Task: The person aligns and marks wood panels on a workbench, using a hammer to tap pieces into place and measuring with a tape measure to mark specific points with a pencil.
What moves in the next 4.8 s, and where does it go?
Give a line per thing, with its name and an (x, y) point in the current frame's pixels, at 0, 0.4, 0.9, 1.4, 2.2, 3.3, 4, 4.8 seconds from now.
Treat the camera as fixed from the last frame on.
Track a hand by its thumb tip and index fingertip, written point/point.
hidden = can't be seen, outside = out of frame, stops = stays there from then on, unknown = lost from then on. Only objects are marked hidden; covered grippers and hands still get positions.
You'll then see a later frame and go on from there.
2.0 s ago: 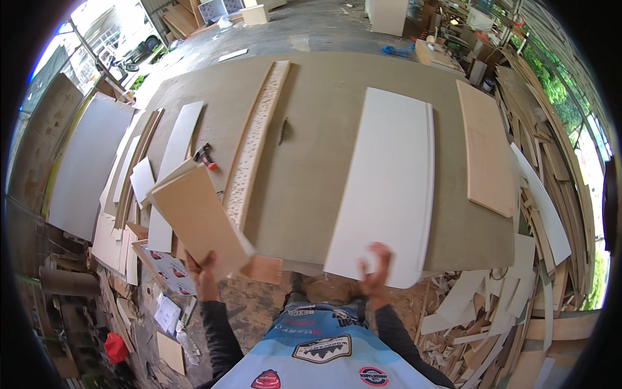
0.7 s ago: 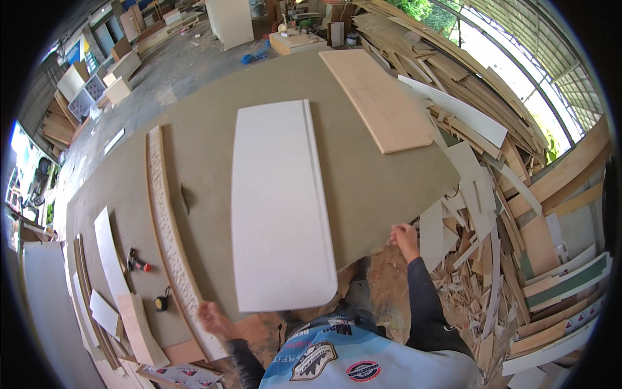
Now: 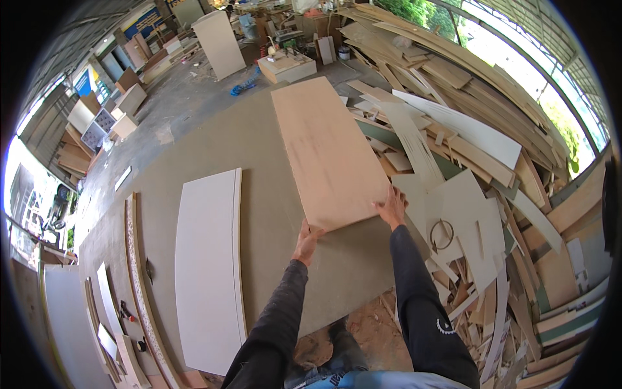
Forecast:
plywood panel with rounded corner and white back: (328, 151) (330, 195) (311, 362) outside (130, 374) (119, 361) stops
white laminated panel with a cut along one edge: (209, 270) (209, 270) (209, 270) (209, 270) (209, 270) (230, 283) (211, 284) (224, 303)
left hand: (324, 232)/(313, 215) (314, 276)/(312, 274) (278, 384)/(279, 376) outside outside outside/(152, 385) (198, 347)/(195, 342) outside/(232, 387)
right hand: (374, 205)/(391, 184) (386, 249)/(401, 236) (381, 307)/(374, 304) (328, 335)/(326, 330) (163, 371)/(168, 366) (266, 346)/(272, 346) (267, 351)/(273, 352) (267, 279)/(271, 274)

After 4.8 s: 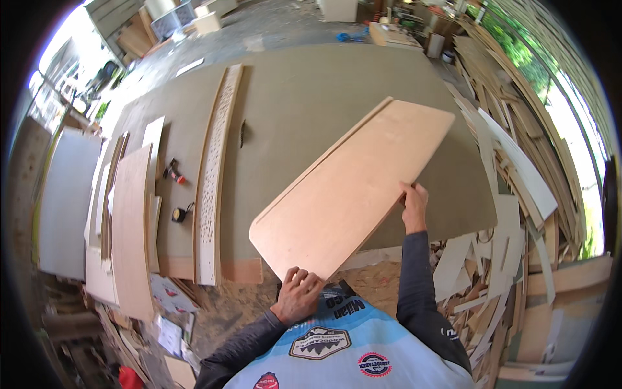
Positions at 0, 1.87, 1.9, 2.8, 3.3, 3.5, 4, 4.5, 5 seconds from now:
white laminated panel with a cut along one edge: (350, 187) (322, 186) (323, 186) (335, 188) (331, 187) (326, 187) (322, 179) (321, 174) (323, 173)
left hand: (314, 293)/(322, 282) (246, 240)/(239, 218) (246, 240)/(239, 218) (245, 243)/(247, 211) (245, 242)/(244, 213) (249, 243)/(245, 213) (250, 234)/(246, 208) (251, 231)/(246, 203) (251, 229)/(246, 201)
right hand: (403, 180)/(401, 180) (348, 227)/(346, 231) (349, 227)/(347, 233) (466, 223)/(461, 226) (410, 216)/(426, 202) (330, 241)/(337, 213) (327, 233)/(330, 205) (325, 226)/(329, 198) unknown

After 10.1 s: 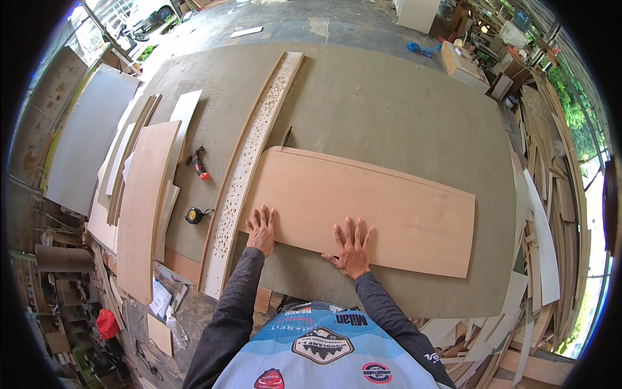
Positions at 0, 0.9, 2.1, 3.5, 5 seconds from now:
white laminated panel with a cut along one edge: (362, 209) (361, 209) (361, 206) (396, 264) (424, 268)
thin wooden offcut strip: (384, 168) (382, 168) (523, 194) hidden hidden
right hand: (323, 256)/(337, 225) (356, 225)/(364, 212) (383, 179)/(389, 169) (412, 295)/(409, 291) (475, 306)/(467, 306)

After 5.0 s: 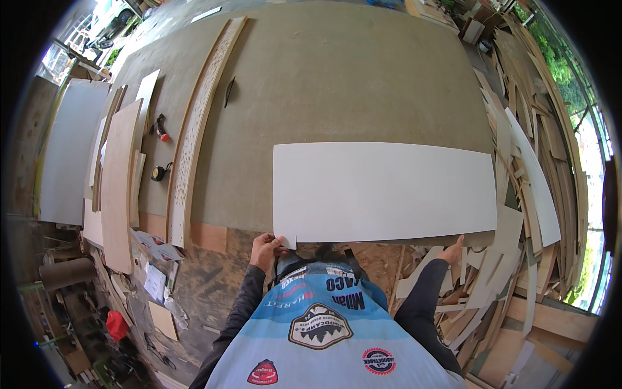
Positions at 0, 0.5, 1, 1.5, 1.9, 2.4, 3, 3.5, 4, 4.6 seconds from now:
white laminated panel with a cut along one edge: (389, 191) (385, 195) (381, 201) (381, 208) (383, 207) (387, 194) (376, 194) stops
black and yellow tape measure: (158, 173) (158, 173) (158, 173) (158, 173) (158, 173) (158, 173) (158, 173) (158, 173) (164, 170) (149, 195)
left hand: (280, 236)/(280, 238) (283, 236)/(284, 240) (293, 235)/(292, 240) (301, 244)/(300, 248) (298, 244)/(298, 247) (289, 238)/(291, 242) (234, 267)/(237, 267) (165, 221)/(166, 220) (178, 175)/(168, 162) (172, 192)/(169, 188)
right hand: (463, 237)/(456, 241) (387, 243)/(371, 245) (360, 235)/(354, 238) (363, 237)/(362, 241) (360, 237)/(357, 243) (357, 233)/(352, 243) (346, 273)/(342, 271) (363, 244)/(349, 247) (318, 262)/(319, 265) (286, 256)/(290, 259)

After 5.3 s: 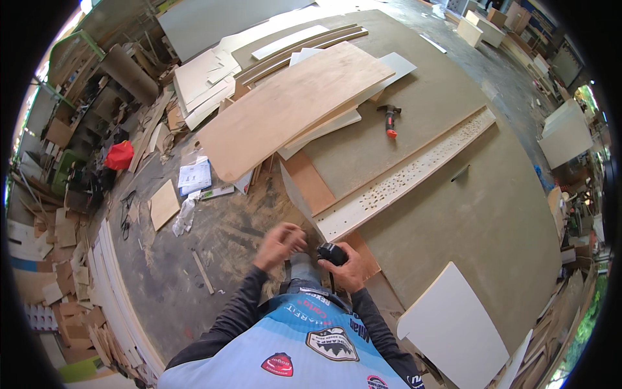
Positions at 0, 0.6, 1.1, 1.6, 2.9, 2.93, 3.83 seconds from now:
plywood panel with rounded corner and white back: (292, 103) (293, 108) (285, 99) (364, 135) (468, 370) (470, 367) (465, 319)
black and yellow tape measure: (332, 254) (311, 148) (294, 137) (331, 244) outside (462, 388) (432, 378)
left hand: (296, 235)/(295, 230) (214, 147)/(219, 152) (206, 146)/(210, 143) (214, 163)/(207, 147) (399, 269)/(388, 279) (396, 265)/(383, 275) (418, 236)/(408, 241)
right hand: (321, 262)/(328, 245) (320, 144)/(319, 149) (298, 139)/(300, 142) (331, 211)/(331, 208) (480, 379)/(469, 377) (483, 376)/(472, 374) (436, 373)/(431, 365)

